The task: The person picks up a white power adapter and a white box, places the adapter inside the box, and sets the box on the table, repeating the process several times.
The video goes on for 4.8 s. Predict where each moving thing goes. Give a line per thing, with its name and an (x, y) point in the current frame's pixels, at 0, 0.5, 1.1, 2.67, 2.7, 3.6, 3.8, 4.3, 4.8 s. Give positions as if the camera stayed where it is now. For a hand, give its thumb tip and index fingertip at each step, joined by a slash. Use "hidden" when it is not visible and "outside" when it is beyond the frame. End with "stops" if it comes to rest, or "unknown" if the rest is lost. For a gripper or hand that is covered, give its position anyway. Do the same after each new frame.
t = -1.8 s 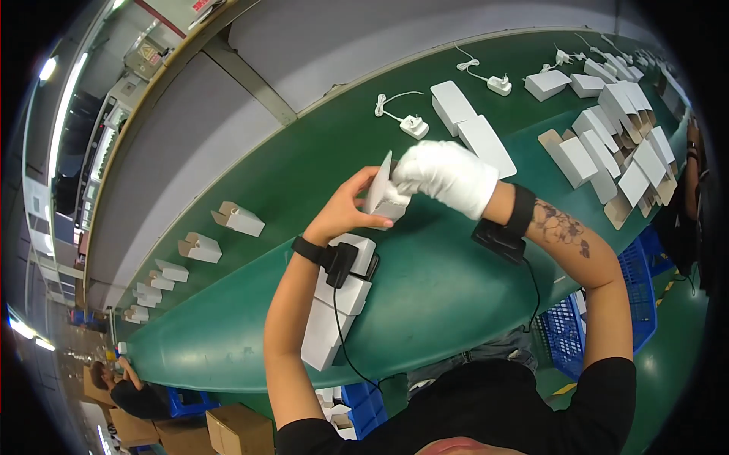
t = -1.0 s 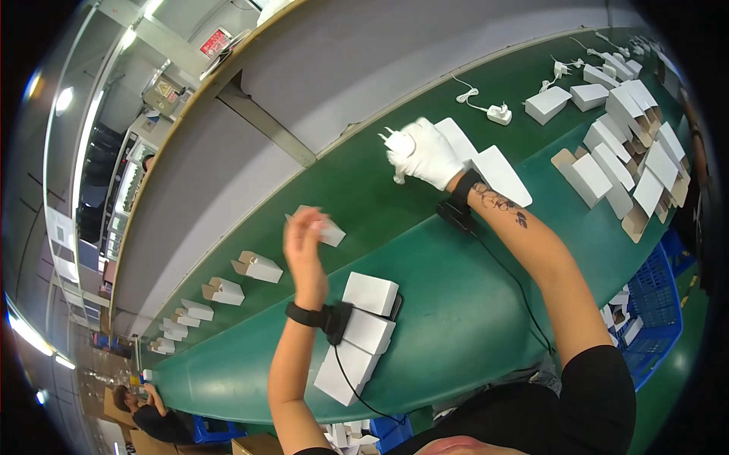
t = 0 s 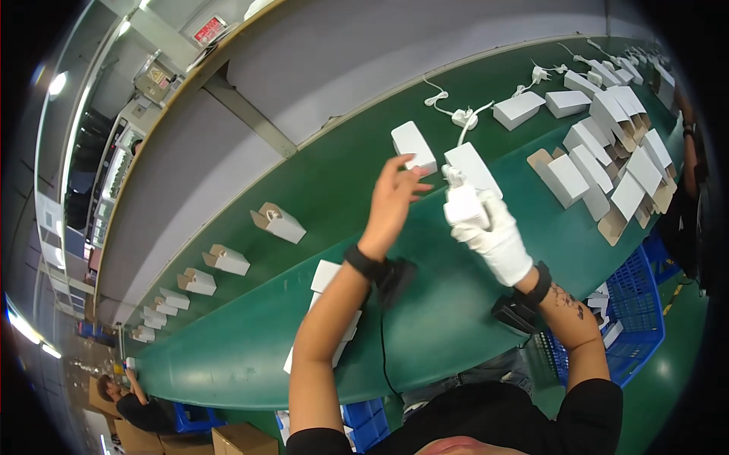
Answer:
white cardboard box: (413, 148) (409, 155) (449, 240) (359, 195) stops
white power adapter: (462, 205) (537, 220) (472, 238) (356, 188) stops
white cardboard box: (475, 168) (475, 168) (475, 168) (475, 168) (475, 168) (475, 168) (475, 168) (491, 186) (493, 214)
white power adapter: (465, 118) (465, 118) (465, 118) (423, 94) (437, 88) (511, 193) (550, 180) (557, 196) (506, 211)
left hand: (409, 162)/(411, 159) (408, 171)/(395, 140) (442, 269)/(454, 220) (424, 199)/(449, 210) (440, 198)/(475, 221) (503, 191)/(504, 177) (513, 198)/(521, 169) (500, 203)/(497, 169) (513, 235)/(503, 195)
right hand: (454, 236)/(458, 192) (554, 218)/(506, 215) (479, 244)/(473, 224) (426, 80)/(427, 83) (425, 76)/(426, 79) (517, 200)/(514, 182) (563, 181)/(551, 164) (581, 202)/(559, 181) (524, 215)/(519, 203)

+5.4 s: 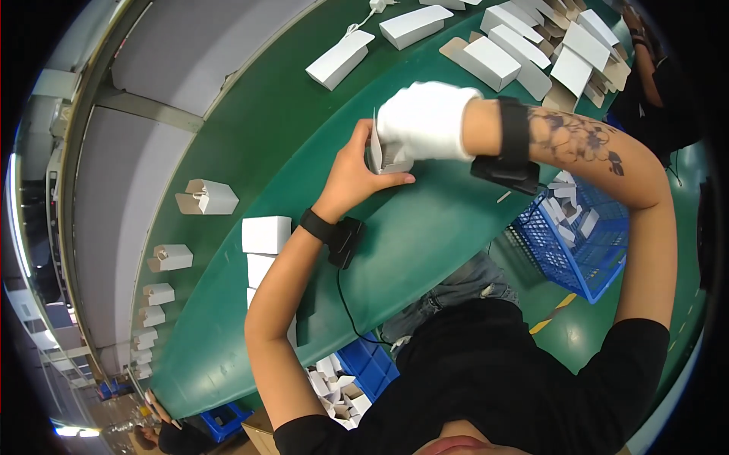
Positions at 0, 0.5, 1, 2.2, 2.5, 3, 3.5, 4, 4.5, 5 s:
white cardboard box: (387, 151) (369, 139) (241, 156) (232, 161) stops
white power adapter: (393, 146) (374, 123) (236, 153) (227, 150) (227, 150) (227, 150) hidden hidden hidden hidden
white cardboard box: (339, 59) (339, 59) (339, 59) (339, 59) (331, 74) (356, 112) (394, 125) (288, 95) (276, 103) (276, 103)
white power adapter: (379, 5) (379, 5) (365, 9) (381, 115) (429, 62) (414, 103) (397, 114) (284, 90) (270, 92) hidden
left hand: (411, 180)/(384, 130) (391, 163)/(366, 118) (257, 163)/(224, 141) (365, 72)/(378, 61) (350, 87)/(326, 59) (368, 132)/(356, 89) (420, 141)/(390, 92) (314, 84)/(285, 76) (304, 89)/(245, 91) (409, 50)/(455, 60)
right hand: (411, 145)/(402, 139) (385, 129)/(373, 126) (359, 11)/(372, 10) (376, 132)/(370, 96) (421, 83)/(420, 51) (431, 113)/(409, 111) (409, 115)/(401, 105) outside (445, 1)/outside outside

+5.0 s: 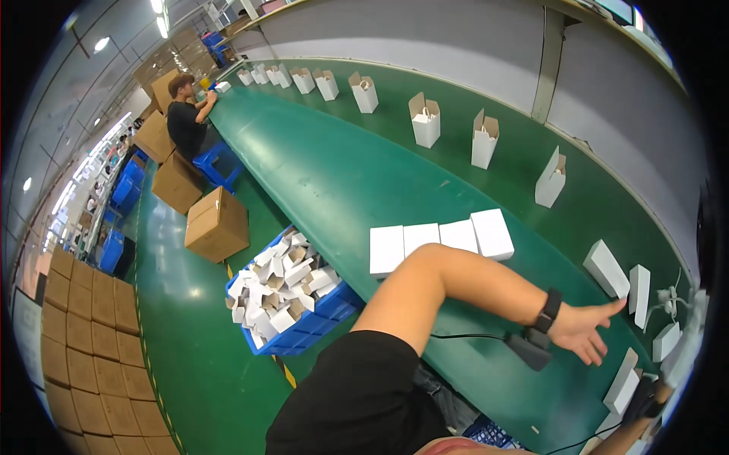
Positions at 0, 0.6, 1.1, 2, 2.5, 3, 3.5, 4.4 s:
white cardboard box: (606, 270) (606, 270) (606, 270) (573, 348) (574, 359) (600, 240) (580, 227) (611, 251)
white power adapter: hidden (595, 334) (611, 339) (590, 364) (583, 366) (601, 236) (581, 225) (618, 245)
white power adapter: (683, 339) (683, 339) (683, 339) (683, 339) (683, 339) hidden hidden (624, 371)
left hand: (622, 297)/(614, 338) (611, 285)/(615, 286) (620, 303)/(630, 287) (552, 361)/(588, 343) (553, 376)/(589, 349) (587, 256)/(597, 222) (579, 249)/(579, 201) (639, 328)/(637, 325)
right hand: (686, 313)/(695, 298) (577, 338)/(600, 311) (603, 335)/(613, 324) (584, 377)/(589, 361) (575, 376)/(577, 373) (669, 314)/(669, 321) (667, 323)/(669, 329) (631, 386)/(628, 371)

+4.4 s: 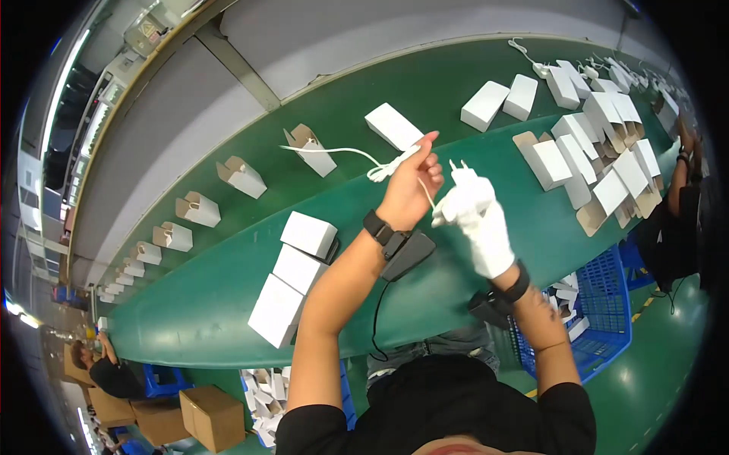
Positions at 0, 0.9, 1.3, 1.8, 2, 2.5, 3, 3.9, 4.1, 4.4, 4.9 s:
white cardboard box: (394, 126) (394, 126) (379, 140) (448, 199) (461, 215) (466, 221) (467, 217) (463, 212) (422, 153) (347, 126) (348, 135)
white power adapter: (465, 182) (450, 202) (529, 207) (526, 245) (510, 224) (482, 211) (483, 215) (479, 210) (428, 150) (391, 137) (350, 125)
white power adapter: (540, 71) (540, 71) (540, 71) (540, 71) (540, 71) (540, 71) (540, 71) (540, 71) (540, 71) (540, 71) (520, 76)
left hand: (421, 144)/(432, 139) (441, 171)/(468, 174) (372, 154)/(388, 122) (442, 226)/(457, 183) (451, 244)/(470, 199) (460, 235)/(464, 182) (460, 233)/(472, 187) (459, 228)/(467, 187) (421, 176)/(419, 143) (353, 133)/(341, 113) (350, 143)/(341, 126)
right hand: (468, 192)/(456, 184) (440, 223)/(446, 183) (561, 231)/(500, 205) (556, 232)/(484, 230) (534, 211)/(488, 213) (479, 222)/(477, 214) (484, 215)/(482, 207) (479, 211)/(476, 205) (502, 158)/(499, 147) (486, 85)/(492, 77) (504, 73)/(511, 76)

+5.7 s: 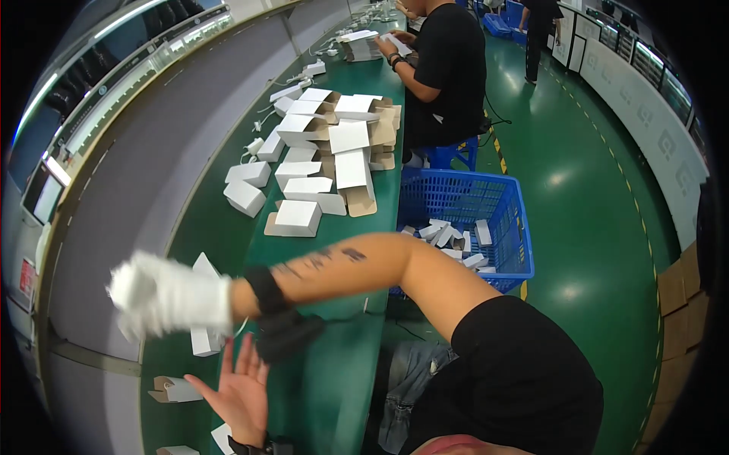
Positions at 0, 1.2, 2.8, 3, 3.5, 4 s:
white cardboard box: (205, 339) (200, 340) (288, 341) (201, 341) (182, 367) (182, 367)
white power adapter: (129, 284) (258, 294) (289, 323) (195, 334) (178, 338) (178, 338)
white power adapter: (255, 146) (255, 146) (255, 146) (255, 146) (255, 146) (249, 162)
left hand: (200, 366)/(232, 339) (220, 342)/(193, 324) (309, 351)/(273, 321) (211, 341)/(185, 331) (181, 344)/(137, 336) (291, 368)/(272, 315)
right hand: (130, 320)/(133, 291) (280, 280)/(263, 325) (304, 332)/(299, 326) (328, 306)/(324, 299) (344, 289)/(339, 283) (250, 166)/(250, 159)

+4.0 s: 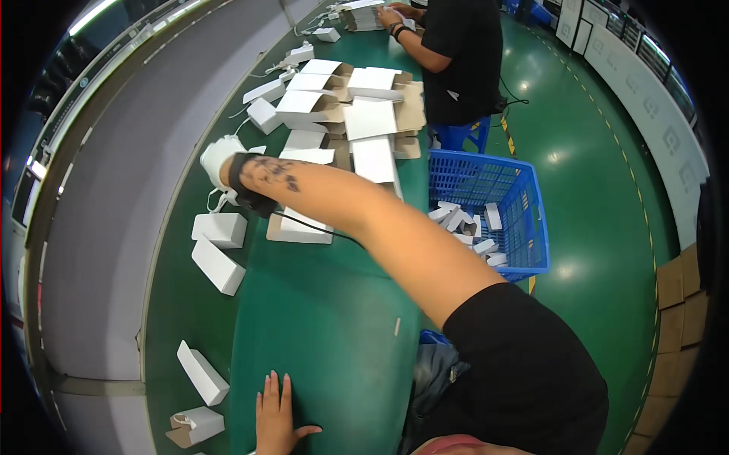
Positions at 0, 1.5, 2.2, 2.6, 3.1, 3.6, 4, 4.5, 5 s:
white cardboard box: (203, 373) (203, 373) (203, 373) (203, 373) (203, 373) (196, 380) (268, 369) (313, 347) (223, 347)
white power adapter: (219, 173) (237, 303) (319, 312) (318, 346) (317, 344) (312, 320) (299, 360) (318, 327) (222, 342)
left hand: (321, 431)/(287, 379) (200, 352)/(230, 314) (255, 355)/(285, 373) (236, 354)/(245, 331) (271, 362)/(251, 331) (212, 388)/(185, 376) (293, 383)/(261, 341) (340, 355)/(300, 313) (248, 356)/(211, 336)
right hand: (220, 178)/(220, 168) (246, 311)/(240, 296) (324, 312)/(296, 288) (329, 360)/(303, 342) (328, 369)/(309, 340) (320, 339)/(293, 287) (311, 352)/(275, 327) (334, 316)/(320, 311) (236, 217)/(232, 210)

